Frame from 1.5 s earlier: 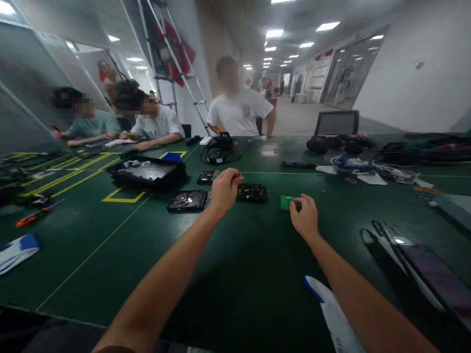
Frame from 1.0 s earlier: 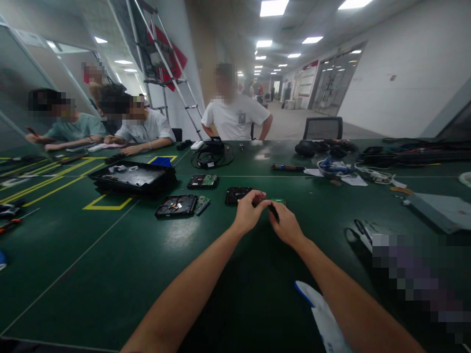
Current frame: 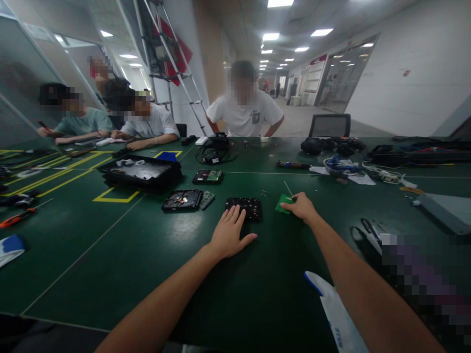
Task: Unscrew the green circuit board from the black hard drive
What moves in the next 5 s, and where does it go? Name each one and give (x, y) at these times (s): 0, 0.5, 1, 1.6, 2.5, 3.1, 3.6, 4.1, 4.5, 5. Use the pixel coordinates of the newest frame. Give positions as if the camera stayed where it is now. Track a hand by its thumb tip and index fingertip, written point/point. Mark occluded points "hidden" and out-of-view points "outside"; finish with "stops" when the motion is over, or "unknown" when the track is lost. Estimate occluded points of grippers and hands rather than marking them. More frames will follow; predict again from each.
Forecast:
black hard drive: (244, 209) (255, 214) (265, 215) stops
green circuit board: (283, 204) (276, 201) (273, 211) stops
black and yellow screwdriver: (292, 196) (299, 199) (293, 203) (288, 203) (286, 201) (293, 205) (296, 210) (295, 205) (295, 200) (268, 187)
left hand: (255, 236)/(247, 209) (253, 217)/(251, 206) (255, 214)/(255, 203) (254, 216)/(256, 206) (256, 213)/(257, 201) (255, 216)/(253, 200) (254, 220)/(253, 204) (254, 216)/(253, 202) (256, 215)/(254, 202) (272, 226)/(267, 207)
right hand: (281, 203)/(292, 196) (283, 200)/(285, 193) (278, 203)/(278, 201) (275, 206)/(276, 205) (277, 202)/(279, 208) (283, 201)/(283, 209) (286, 204)/(284, 211) (285, 200)/(284, 206) (287, 197)/(284, 199) (266, 190)/(265, 188)

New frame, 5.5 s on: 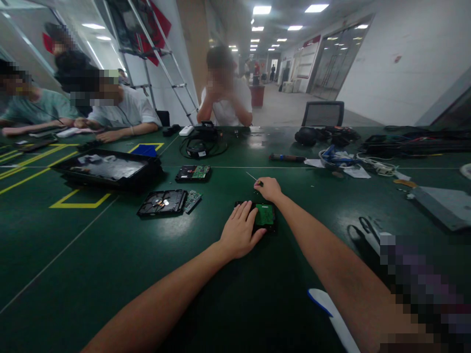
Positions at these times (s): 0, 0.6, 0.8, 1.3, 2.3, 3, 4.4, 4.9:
black hard drive: (256, 217) (257, 218) (257, 217) (257, 218) (258, 218) (261, 220) (267, 230) (268, 223)
green circuit board: (264, 215) (264, 215) (265, 214) (265, 215) (265, 215) (267, 220) (265, 239) (257, 224)
black and yellow screwdriver: (260, 182) (262, 186) (269, 183) (266, 186) (278, 185) (289, 198) (287, 202) (287, 198)
right hand: (255, 186)/(255, 186) (260, 191)/(260, 190) (263, 187)/(262, 186) (261, 191)/(261, 191) (269, 188)/(272, 190) (277, 201)/(277, 198) (279, 206)/(278, 206) (278, 201)/(276, 200)

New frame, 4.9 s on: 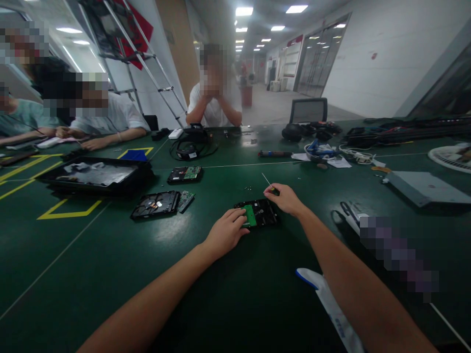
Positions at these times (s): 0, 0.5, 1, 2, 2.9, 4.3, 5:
black and yellow screwdriver: (274, 190) (268, 196) (265, 199) stops
left hand: (248, 229)/(248, 221) (250, 213)/(252, 211) (244, 211)/(247, 206) stops
right hand: (267, 193)/(265, 193) (263, 201)/(262, 201) (260, 204)/(261, 205) stops

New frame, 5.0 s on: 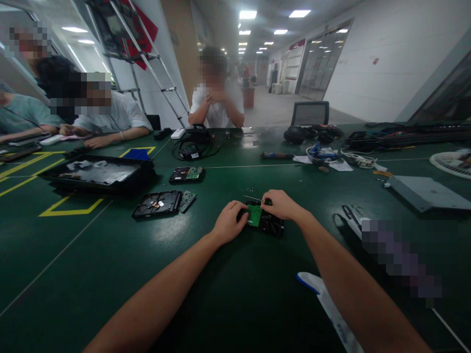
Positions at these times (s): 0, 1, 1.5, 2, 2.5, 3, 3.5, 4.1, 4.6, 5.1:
black and yellow screwdriver: (265, 201) (277, 189) (276, 180) (272, 183) (271, 183) (271, 183) (270, 184) (266, 189) stops
left hand: (246, 214)/(249, 208) (245, 215)/(249, 209) (256, 230)/(257, 213) (256, 229)/(257, 214) (257, 229)/(257, 214) (257, 229)/(257, 213) (257, 228)/(256, 213) (256, 228)/(258, 217) (256, 228)/(259, 217) (255, 229)/(262, 217)
right hand: (262, 205)/(263, 205) (282, 193)/(275, 182) (271, 184)/(271, 178) (267, 184)/(268, 180) (266, 185)/(267, 181) (266, 185)/(267, 182) (266, 188)/(263, 180) (266, 182)/(257, 179) stops

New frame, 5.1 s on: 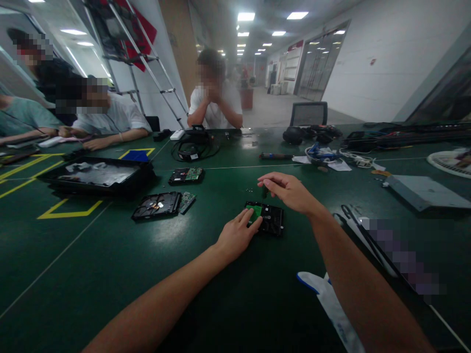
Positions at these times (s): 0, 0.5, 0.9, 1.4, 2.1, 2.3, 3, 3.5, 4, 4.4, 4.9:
right hand: (265, 182)/(258, 182) (266, 179)/(259, 182) (265, 179)/(265, 181) (267, 178)/(264, 181) (267, 177)/(264, 182) (269, 177)/(261, 180) (268, 178)/(262, 181) (268, 176)/(261, 181) (267, 176)/(262, 183) (262, 183)/(267, 185) (268, 174)/(261, 181)

